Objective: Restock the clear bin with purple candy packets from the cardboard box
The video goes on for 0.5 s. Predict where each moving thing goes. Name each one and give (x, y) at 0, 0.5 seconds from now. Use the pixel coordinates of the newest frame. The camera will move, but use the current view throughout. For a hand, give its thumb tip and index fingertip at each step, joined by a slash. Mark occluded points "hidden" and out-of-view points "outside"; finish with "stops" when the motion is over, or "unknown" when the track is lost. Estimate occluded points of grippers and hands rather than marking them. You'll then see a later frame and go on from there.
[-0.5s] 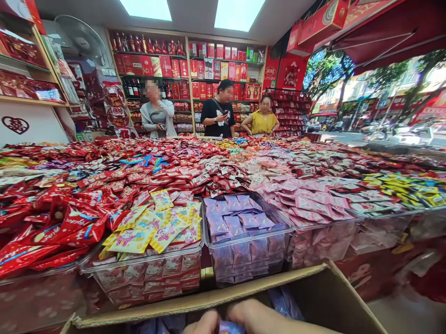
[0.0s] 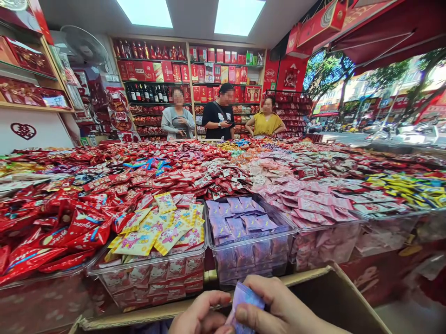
purple candy packet: (244, 306) (237, 297)
right hand: (235, 317)/(251, 317) (242, 273)/(251, 297)

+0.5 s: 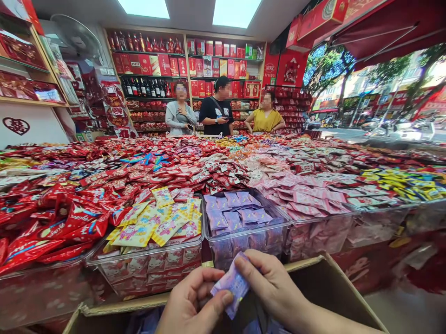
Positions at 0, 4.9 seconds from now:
right hand: (236, 263)/(245, 285) (241, 295)/(241, 283)

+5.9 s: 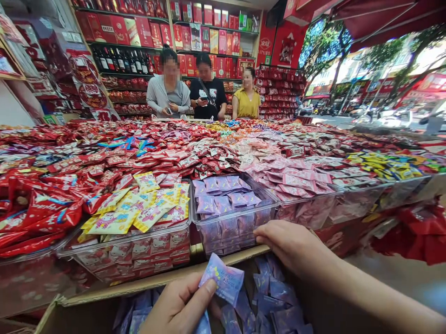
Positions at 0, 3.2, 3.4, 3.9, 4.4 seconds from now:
purple candy packet: (222, 278) (240, 173) (239, 180) stops
right hand: (263, 241)/(256, 243) (249, 177)/(247, 180) (245, 181)/(246, 184) (244, 175)/(243, 179) (200, 301)/(210, 314)

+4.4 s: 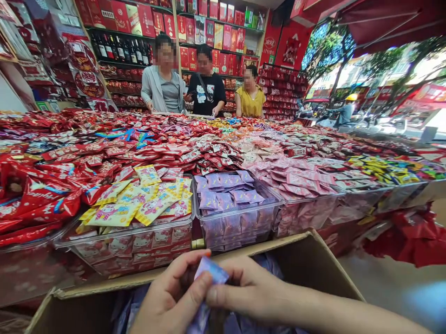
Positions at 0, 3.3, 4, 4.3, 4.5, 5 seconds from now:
purple candy packet: hidden outside (214, 291) (224, 274) (218, 289) (217, 282)
left hand: (211, 273)/(210, 262) outside/(211, 327) (218, 288)/(226, 274) (212, 272)/(216, 268) (215, 273)/(215, 259) (219, 285)/(207, 264)
right hand: (207, 298)/(215, 311) outside (229, 298)/(229, 269) (248, 284)/(241, 281) (248, 295)/(236, 295) (239, 282)/(238, 255)

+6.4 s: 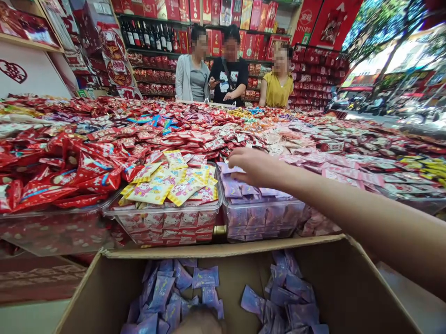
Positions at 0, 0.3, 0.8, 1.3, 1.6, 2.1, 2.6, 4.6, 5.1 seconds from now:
purple candy packet: hidden hidden (246, 295) (251, 294) (253, 279) (256, 280) (255, 272) (262, 166) (270, 169)
left hand: outside outside (249, 286)/(243, 280) (255, 314)/(257, 273) (251, 274)/(262, 278) (260, 285)/(267, 258) (257, 270)/(250, 244) unknown
right hand: (234, 175)/(233, 174) (254, 288)/(250, 289) (250, 309)/(250, 291) (256, 274)/(258, 292) (261, 271)/(256, 289) (263, 290)/(259, 269) (265, 261)/(263, 241) (267, 169)/(264, 168) (259, 308)/(252, 304)

